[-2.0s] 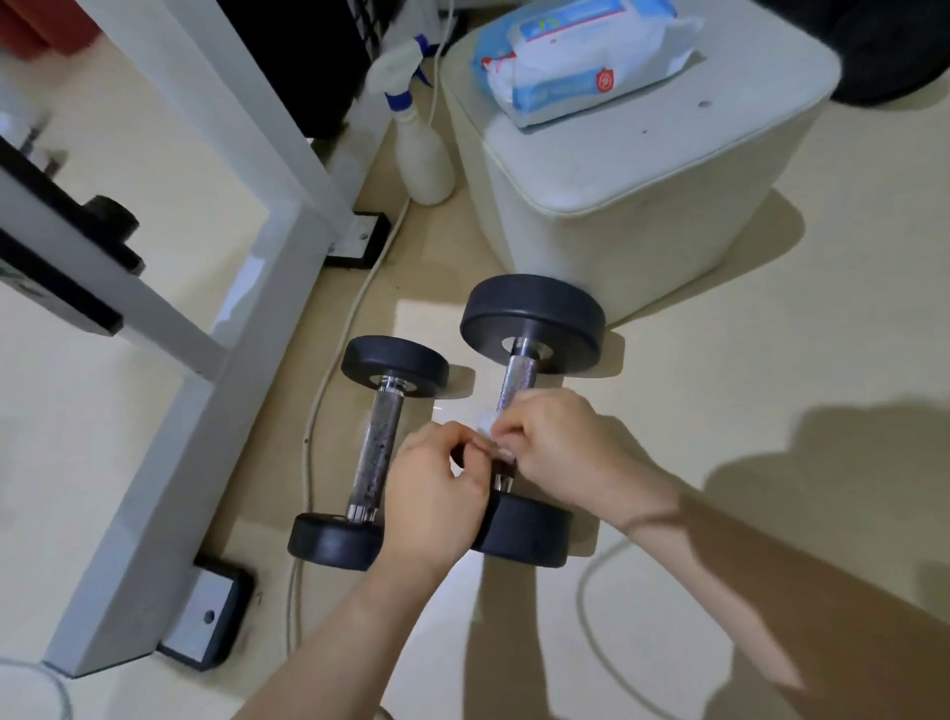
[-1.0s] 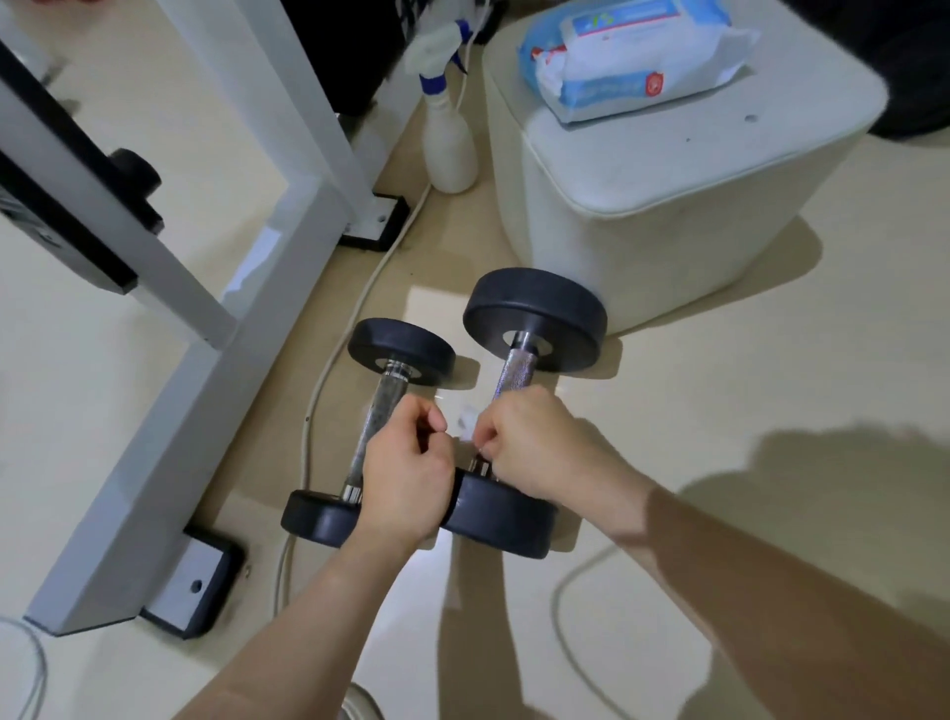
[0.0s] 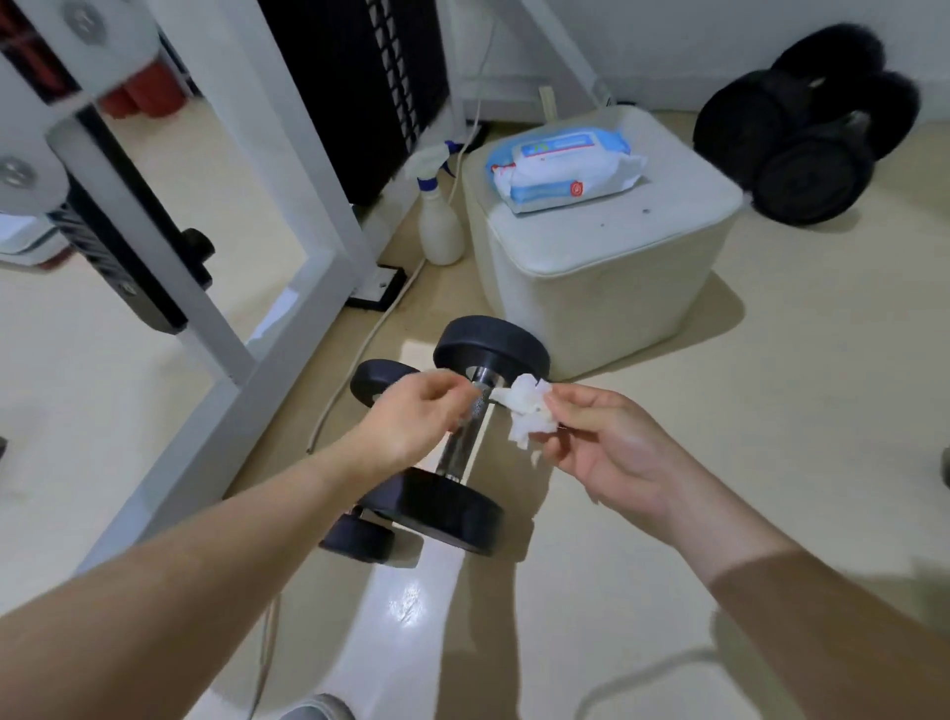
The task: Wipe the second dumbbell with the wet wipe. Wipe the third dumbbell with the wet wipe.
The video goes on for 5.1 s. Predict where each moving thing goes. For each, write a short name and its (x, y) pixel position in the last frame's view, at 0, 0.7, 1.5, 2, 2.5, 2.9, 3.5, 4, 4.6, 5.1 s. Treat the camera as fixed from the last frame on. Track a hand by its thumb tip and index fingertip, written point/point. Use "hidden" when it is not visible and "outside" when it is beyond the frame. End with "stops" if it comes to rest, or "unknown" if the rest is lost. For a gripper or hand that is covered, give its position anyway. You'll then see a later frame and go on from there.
white wet wipe: (525, 407) (612, 301) outside outside outside outside outside outside outside outside
black dumbbell with chrome handle: hidden outside outside outside outside outside outside (894, 501) (903, 512) (907, 514)
left hand: (473, 390)/(476, 405) (598, 260)/(611, 291) outside outside outside outside outside outside (928, 671)/outside outside
right hand: (541, 401)/(524, 396) (779, 226)/(762, 225) outside unknown

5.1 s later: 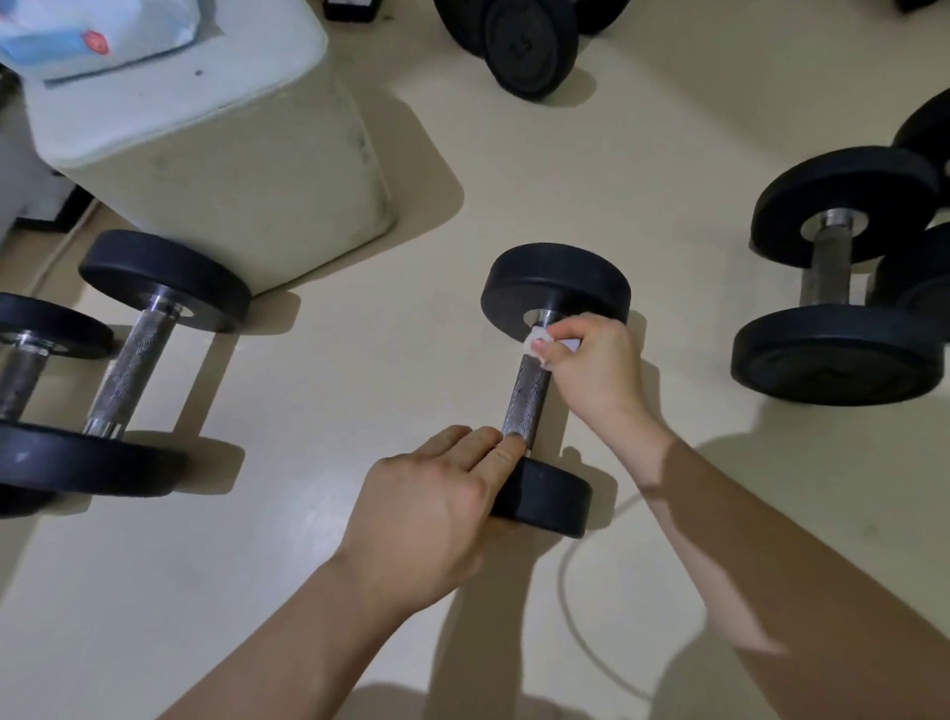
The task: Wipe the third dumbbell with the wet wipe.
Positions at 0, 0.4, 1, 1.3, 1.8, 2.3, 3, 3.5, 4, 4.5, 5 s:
white wet wipe: (542, 344) (526, 408) (526, 414) (532, 391) (522, 402) (502, 387) (503, 328) (462, 352) (444, 366) (435, 340) (425, 372)
black dumbbell with chrome handle: (530, 386) (535, 381) (541, 384) (543, 384) (531, 381) (506, 378) (489, 365) (461, 361) (447, 358) (434, 359) (430, 356)
left hand: (480, 527)/(510, 444) (511, 525)/(517, 441) (543, 510)/(539, 443) (544, 513)/(547, 448) (513, 498)/(531, 444) (516, 458)/(488, 422) (480, 440)/(495, 398) (487, 462)/(477, 416) (441, 453)/(438, 420) (412, 441)/(412, 418) (387, 432)/(395, 409)
right hand: (534, 344)/(536, 350) (516, 392)/(523, 398) (535, 404)/(529, 411) (541, 381)/(533, 390) (521, 385)/(518, 389) (498, 379)/(495, 378) (495, 340)/(492, 341) (465, 361)/(460, 358) (441, 365)/(442, 366) (426, 341)/(427, 340) (430, 362)/(420, 366)

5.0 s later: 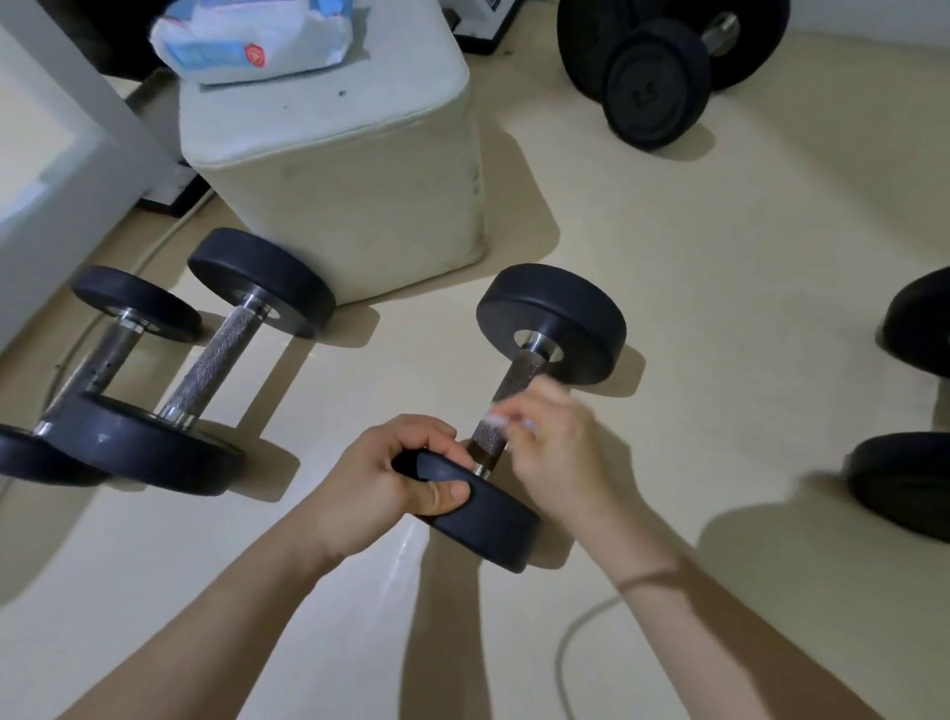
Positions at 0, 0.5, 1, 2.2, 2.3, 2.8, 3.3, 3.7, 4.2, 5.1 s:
white wet wipe: (502, 423) (512, 374) (465, 390) (426, 382) (447, 339) (424, 354) (396, 382) (396, 363) (407, 317) (387, 377)
black dumbbell with chrome handle: (508, 405) (489, 407) (424, 382) (427, 361) (425, 366) (416, 363) (393, 351) (389, 353) (379, 350) (372, 350)
left hand: (463, 491)/(473, 465) (497, 561)/(507, 476) (425, 535)/(442, 451) (423, 508)/(436, 451) (385, 553)/(422, 470) (366, 457)/(415, 424) (364, 478)/(392, 400) (352, 476)/(387, 394) (323, 478)/(368, 397) (270, 485)/(334, 427)
right hand: (508, 413)/(498, 416) (511, 374)/(506, 378) (457, 382)/(453, 385) (434, 376)/(421, 370) (447, 346)/(441, 344) (431, 346)/(421, 346) (398, 381)/(397, 382) (399, 369)/(395, 370) (416, 318)/(407, 315) (384, 374)/(385, 388)

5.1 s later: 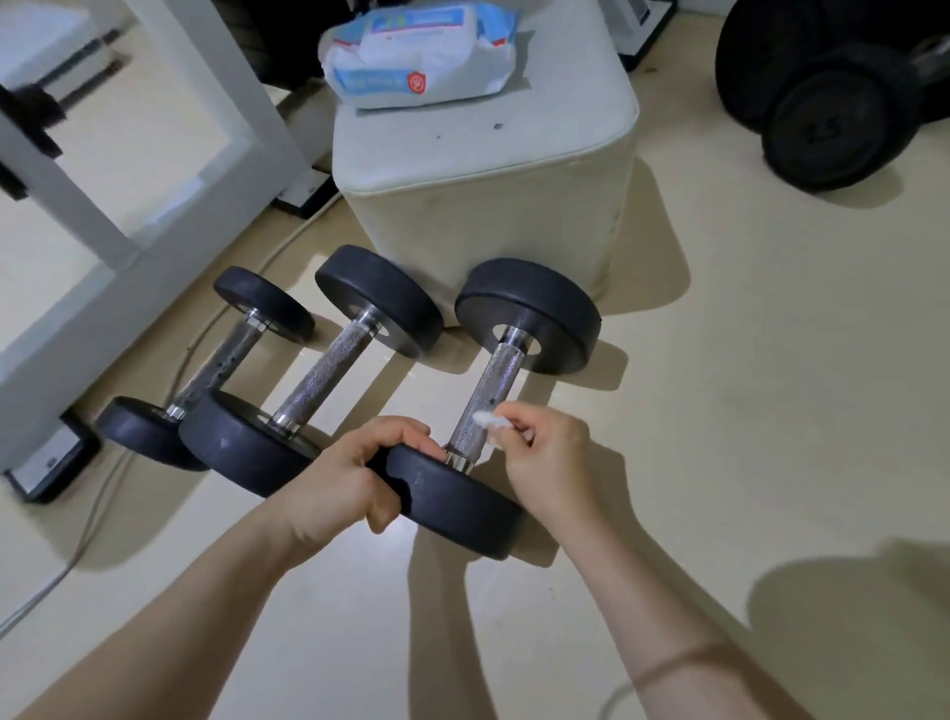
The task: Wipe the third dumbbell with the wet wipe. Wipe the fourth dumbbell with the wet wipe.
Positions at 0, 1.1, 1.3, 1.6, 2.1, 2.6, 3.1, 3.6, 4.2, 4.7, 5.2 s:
white wet wipe: (493, 423) (501, 376) (475, 423) (462, 404) (435, 456) (449, 394) (432, 428) (408, 463) (213, 270) (399, 251) hidden
black dumbbell with chrome handle: (487, 399) (488, 399) (475, 431) (457, 437) (442, 435) (433, 436) (429, 436) stops
left hand: (370, 529)/(438, 476) (464, 511)/(501, 485) (445, 565)/(480, 523) (397, 599)/(446, 519) (368, 580)/(414, 499) (399, 546)/(357, 465) (423, 556)/(329, 508) (385, 527)/(324, 478) (206, 329)/(195, 324) (447, 107)/(483, 206) unknown
right hand: (490, 419)/(490, 436) (504, 371)/(496, 364) (479, 418)/(462, 422) (469, 407)/(452, 412) (441, 445)/(426, 449) (450, 401)/(440, 400) (437, 417)/(432, 423) (402, 466)/(399, 466) (283, 205)/(264, 243) (308, 65)/(365, 123) unknown

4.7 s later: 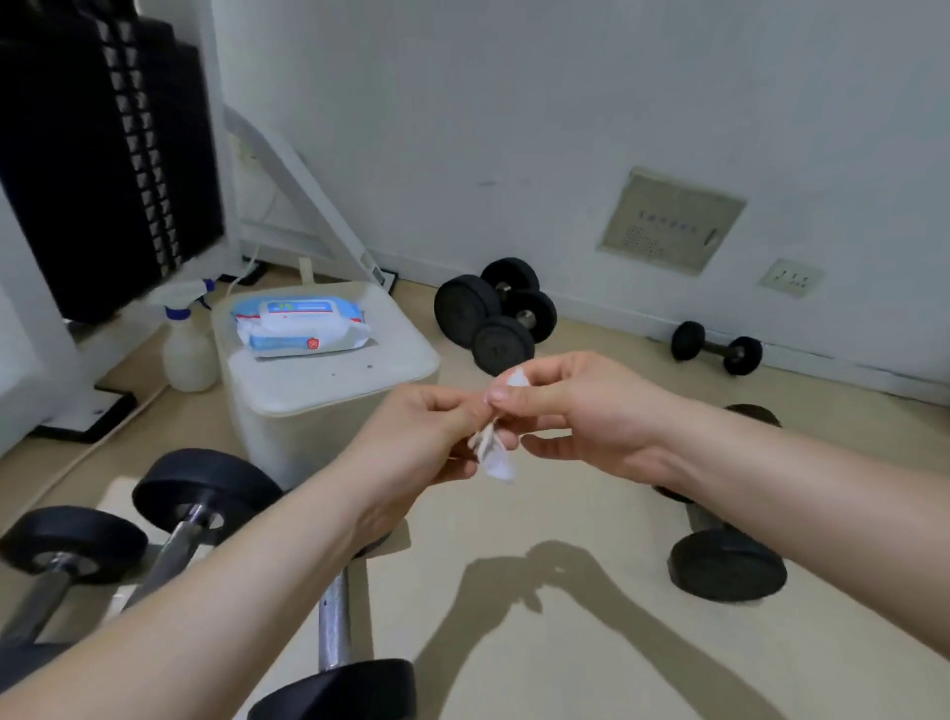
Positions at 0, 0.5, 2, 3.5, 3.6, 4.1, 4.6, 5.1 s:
white wet wipe: (496, 439) (665, 453) (812, 508) (688, 536) (682, 543) (666, 576) (664, 560) (659, 538)
black dumbbell with thinner heads: (710, 523) (710, 523) (710, 523) (681, 570) (677, 570) (662, 558) (676, 556) (644, 558)
left hand: (498, 403)/(514, 425) (645, 441)/(651, 440) (785, 523)/(783, 514) (715, 648)/(729, 615) (708, 657)/(724, 615) (681, 614)/(691, 583) (754, 598)/(699, 574) (682, 596)/(641, 568)
right hand: (481, 401)/(477, 408) (687, 477)/(670, 431) (825, 479)/(821, 481) (693, 538)/(687, 530) (687, 549)/(683, 544) (672, 568)/(677, 571) (671, 558)/(670, 556) (664, 538)/(661, 531)

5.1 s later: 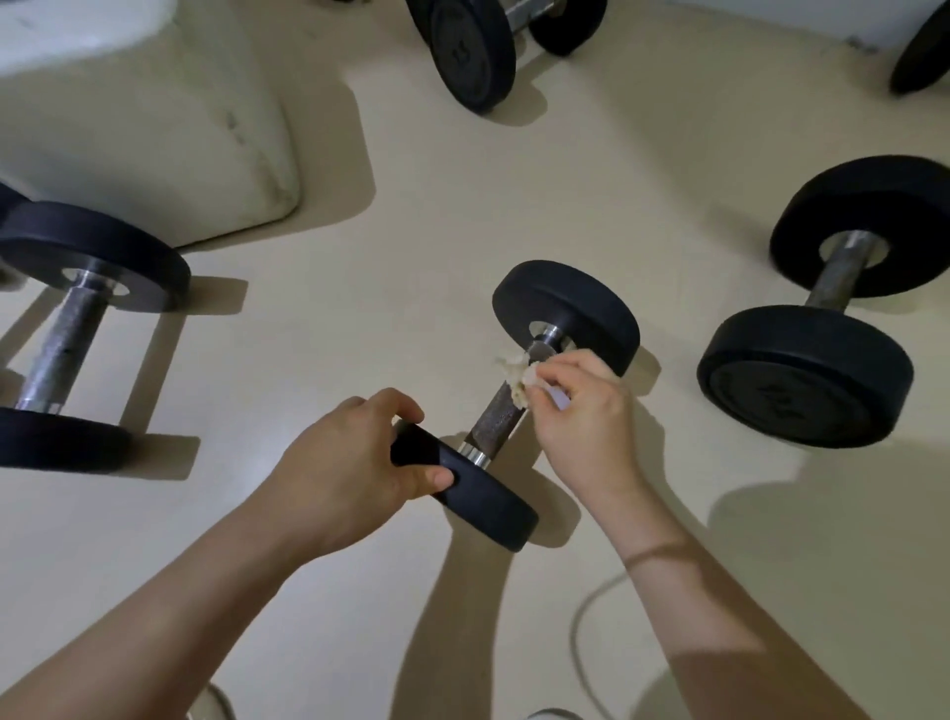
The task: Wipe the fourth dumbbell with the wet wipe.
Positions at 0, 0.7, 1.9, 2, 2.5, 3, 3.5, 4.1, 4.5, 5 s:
white wet wipe: (525, 379) (471, 419) (446, 358) (461, 319) (447, 374) (439, 358) (361, 342) (361, 381) (360, 382) (347, 323)
black dumbbell with thinner heads: (509, 399) (506, 387) (454, 359) (444, 362) (456, 383) (411, 372) (332, 358) (325, 350) (314, 346) (313, 355)
left hand: (450, 465)/(425, 410) (432, 442)/(427, 400) (401, 490)/(442, 404) (404, 463)/(419, 395) (446, 519)/(434, 462) (339, 498)/(344, 455) (287, 467)/(325, 402) (275, 481)/(340, 420) (250, 460)/(331, 433) (192, 480)/(273, 419)
right hand: (535, 381)/(534, 370) (498, 418)/(484, 416) (471, 361)/(465, 368) (477, 340)/(469, 345) (477, 365)/(472, 373) (445, 365)/(440, 366) (372, 326)/(371, 336) (356, 374)/(354, 381) (365, 366)/(363, 373) (358, 337)/(352, 343)

